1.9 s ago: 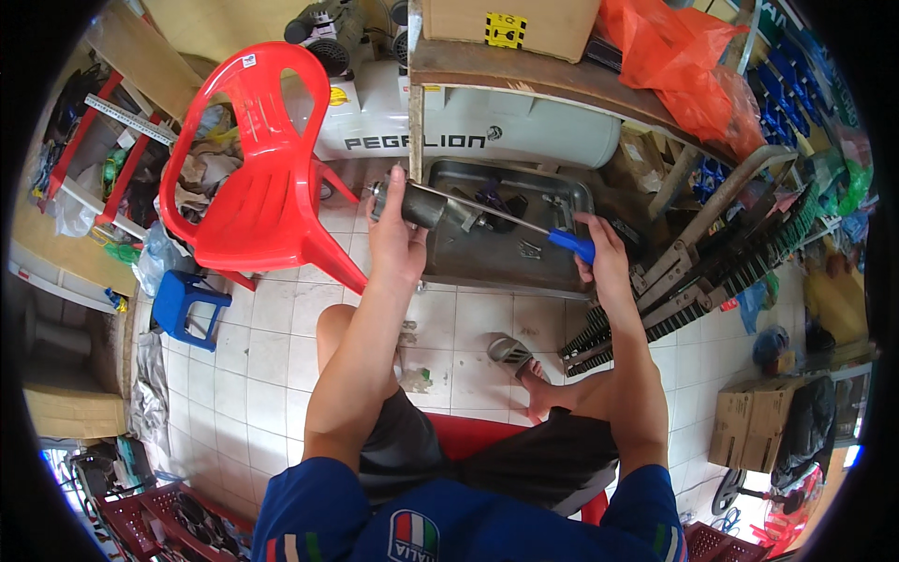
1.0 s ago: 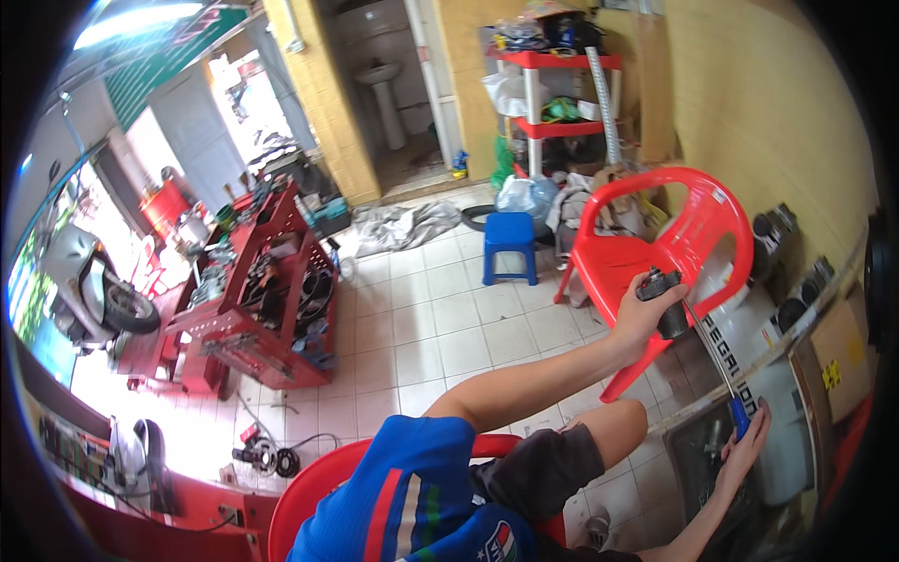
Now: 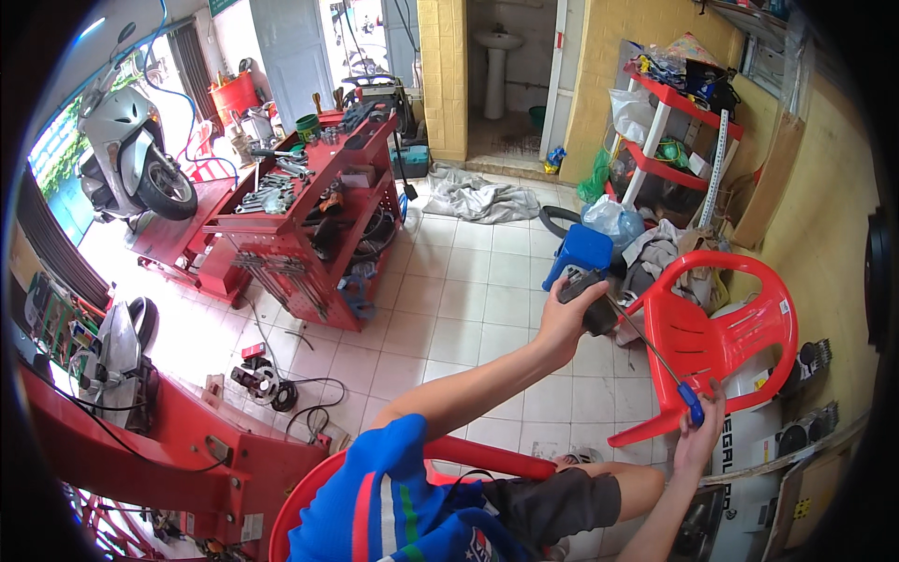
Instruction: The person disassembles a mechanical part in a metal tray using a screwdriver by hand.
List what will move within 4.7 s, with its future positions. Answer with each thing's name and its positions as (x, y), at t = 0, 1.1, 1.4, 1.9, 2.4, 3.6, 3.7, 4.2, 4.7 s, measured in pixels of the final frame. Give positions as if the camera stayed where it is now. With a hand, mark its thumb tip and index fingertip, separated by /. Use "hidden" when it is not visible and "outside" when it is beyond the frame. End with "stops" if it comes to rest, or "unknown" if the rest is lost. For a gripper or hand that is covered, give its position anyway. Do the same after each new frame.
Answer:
cylindrical metal starter motor: (591, 302) (589, 315) (587, 318) (586, 322) (590, 329) (594, 337) (592, 337) (599, 339) (591, 336)
long blue-handled screwdriver: (680, 384) (663, 402) (663, 402) (660, 407) (668, 408) (668, 419) (668, 418) (671, 420) (661, 422)
left hand: (604, 284)/(578, 276) (600, 297)/(582, 288) (600, 301)/(577, 288) (598, 305)/(580, 293) (600, 313)/(587, 304) (606, 318)/(590, 309) (603, 314)/(588, 308) (612, 320)/(596, 311) (607, 316)/(589, 309)
right hand: (716, 392)/(715, 378) (693, 407)/(691, 400) (685, 419)/(696, 402) (704, 414)/(674, 410) (696, 424)/(699, 407) (723, 434)/(691, 419) (723, 435)/(692, 418) (714, 438)/(712, 419) (703, 431)/(696, 418)

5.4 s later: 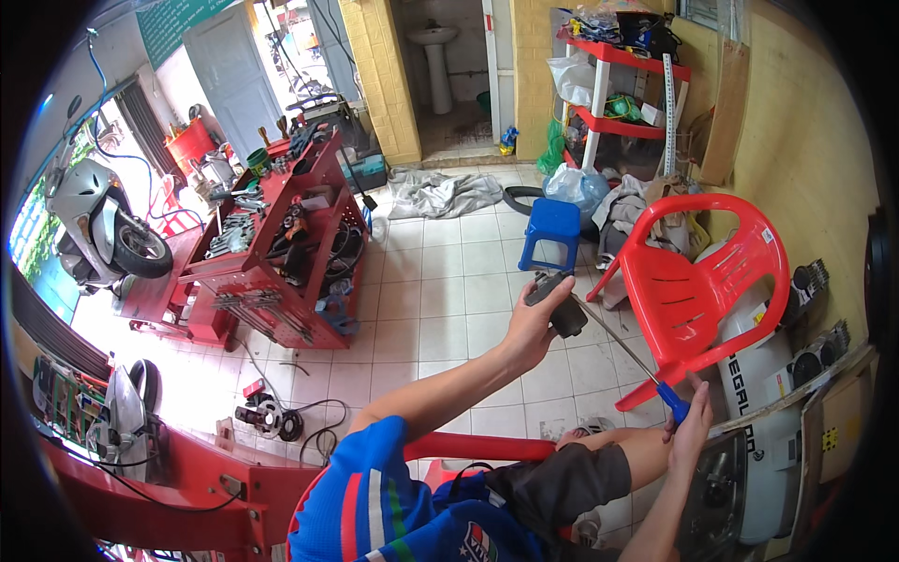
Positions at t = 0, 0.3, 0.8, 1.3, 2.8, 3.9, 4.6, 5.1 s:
cylindrical metal starter motor: (560, 306) (558, 304) (562, 304) (560, 303) (558, 311) (744, 413) (725, 471) (717, 469)
long blue-handled screwdriver: (657, 382) (657, 377) (658, 380) (659, 378) (648, 383) (731, 518) outside (698, 549)
left hand: (569, 285)/(554, 279) (567, 283)/(553, 277) (566, 284)/(558, 282) (565, 282)/(559, 282) (558, 283)/(563, 285) (761, 394)/(758, 399) (740, 462)/(736, 461) (734, 462)/(729, 462)
right hand: (707, 384)/(689, 376) (695, 387)/(701, 368) (704, 387)/(690, 376) (690, 396)/(703, 372) (688, 393)/(675, 390) (728, 543)/(730, 535) outside (698, 561)/(693, 561)

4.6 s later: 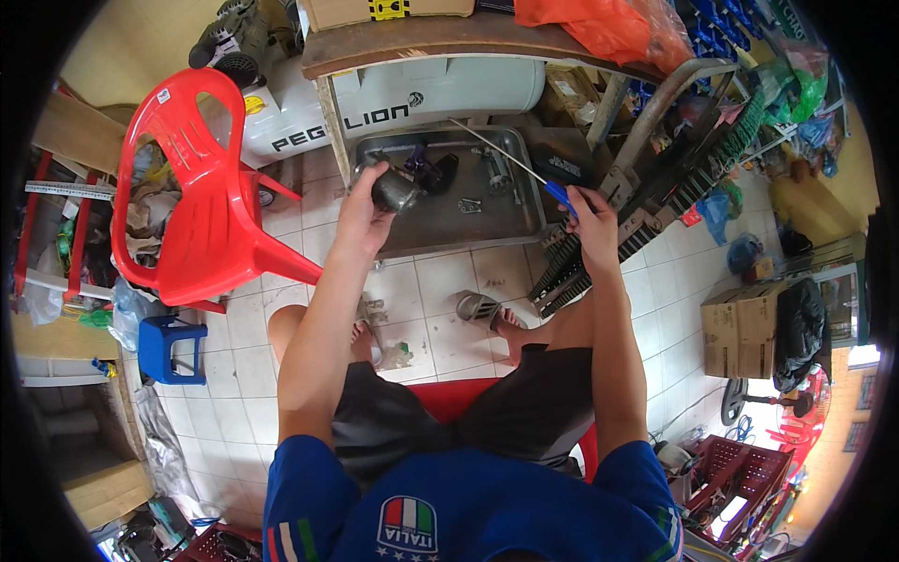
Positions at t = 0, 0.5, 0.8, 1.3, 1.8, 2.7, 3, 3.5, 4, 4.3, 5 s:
cylindrical metal starter motor: (389, 187) (382, 204) (387, 202) (386, 197) (392, 198) (322, 180) (336, 175) (388, 175) (392, 181) (398, 184) (376, 187)
long blue-handled screwdriver: (545, 183) (514, 189) (501, 197) (503, 200) (497, 200) (497, 200) (497, 200) (497, 200) (497, 200) (500, 201) (505, 203)
left hand: (381, 165)/(383, 165) (374, 180)/(379, 180) (377, 177)/(384, 178) (351, 171)/(385, 170) (355, 171)/(389, 170) (274, 176)/(306, 165) (289, 170)/(324, 159) (330, 170)/(368, 164) (349, 163)/(386, 159) (359, 163)/(386, 161) (338, 175)/(368, 168)
right hand: (571, 190)/(565, 189) (532, 191)/(531, 194) (513, 204)/(519, 204) (511, 204)/(523, 195) (395, 184)/(408, 174) (397, 224)/(404, 217) (403, 201)/(410, 195) (387, 196)/(406, 165) (410, 169)/(405, 190) (426, 151)/(422, 196) (509, 225)/(522, 211)

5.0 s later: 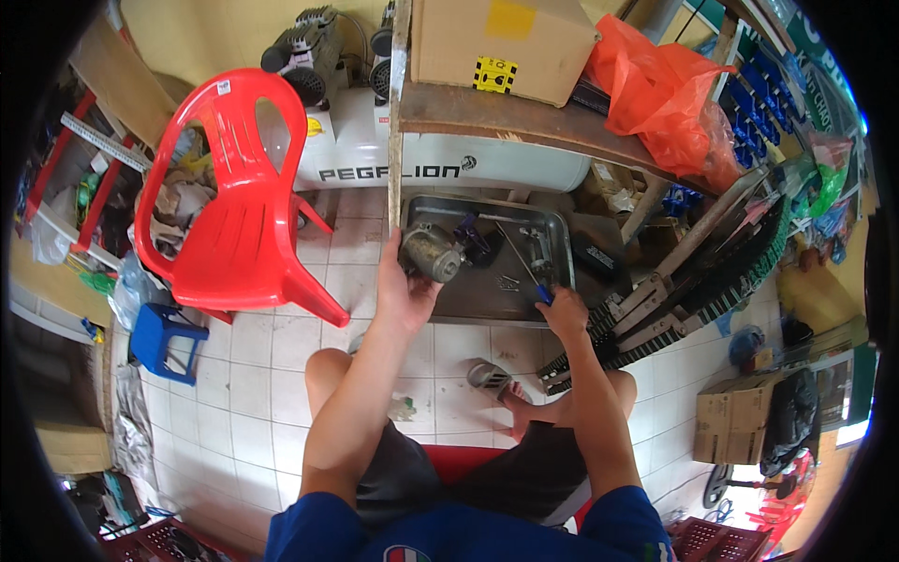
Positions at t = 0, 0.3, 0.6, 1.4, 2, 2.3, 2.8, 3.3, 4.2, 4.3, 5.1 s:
cylindrical metal starter motor: (430, 253) (412, 252) (401, 251) (410, 255) (409, 255) (413, 254) (414, 250) (395, 244) stops
long blue-handled screwdriver: (538, 284) (550, 280) (564, 271) (532, 296) (526, 298) (530, 296) (532, 288) (523, 271) (516, 283) stops
left hand: (396, 233)/(425, 232) (375, 227)/(405, 230) (370, 222)/(396, 227) (382, 227)/(400, 230) (382, 229)/(390, 230) (387, 226)/(392, 230) (401, 224)/(391, 225) (378, 218)/(376, 220) (370, 217)/(375, 219) (374, 219)/(377, 219) (376, 222)/(375, 220)
right hand: (539, 305)/(552, 294) (552, 292)/(563, 293) (575, 276)/(568, 288) (543, 306)/(546, 302) (535, 310)/(543, 295) (554, 310)/(544, 296) (550, 288)/(544, 294) (559, 284)/(555, 255) (549, 291)/(546, 282) (576, 277)/(544, 279) (585, 271)/(536, 274)

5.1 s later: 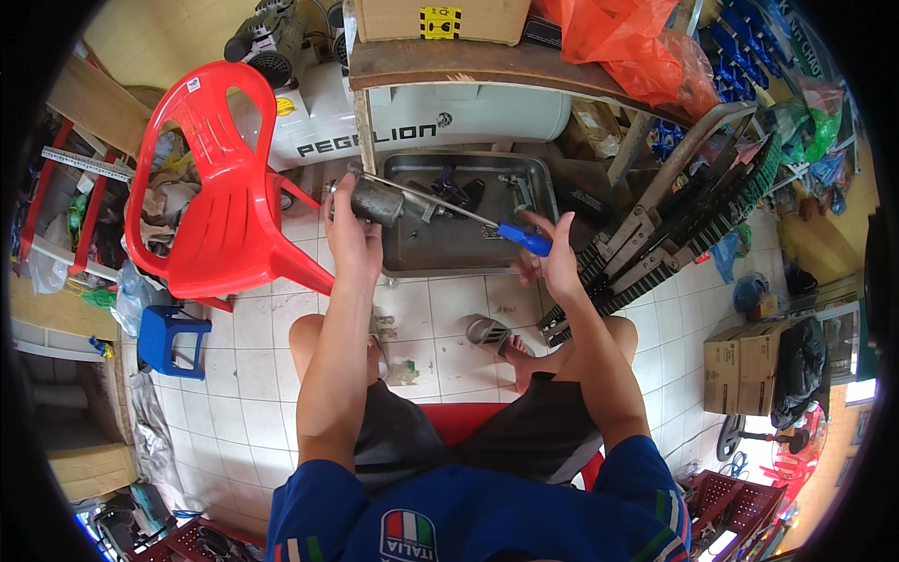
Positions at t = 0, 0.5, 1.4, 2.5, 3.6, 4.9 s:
right hand: (567, 211)/(519, 219) (551, 212)/(533, 205) (565, 207)/(522, 212) (543, 219)/(523, 218) (552, 213)/(515, 225) (557, 215)/(522, 222)

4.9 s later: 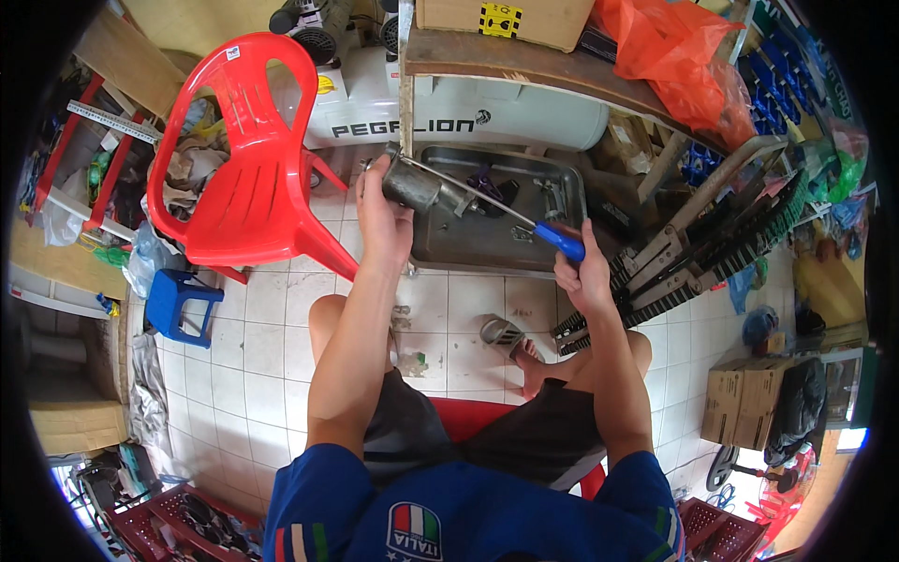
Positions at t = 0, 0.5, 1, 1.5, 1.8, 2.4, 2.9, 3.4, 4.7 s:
right hand: (589, 224)/(553, 228) (571, 227)/(545, 230) (588, 222)/(538, 232) (590, 217)/(554, 214) (566, 232)/(541, 233) (576, 228)/(544, 231) (583, 226)/(544, 229) (582, 226)/(546, 229) (585, 226)/(539, 239)

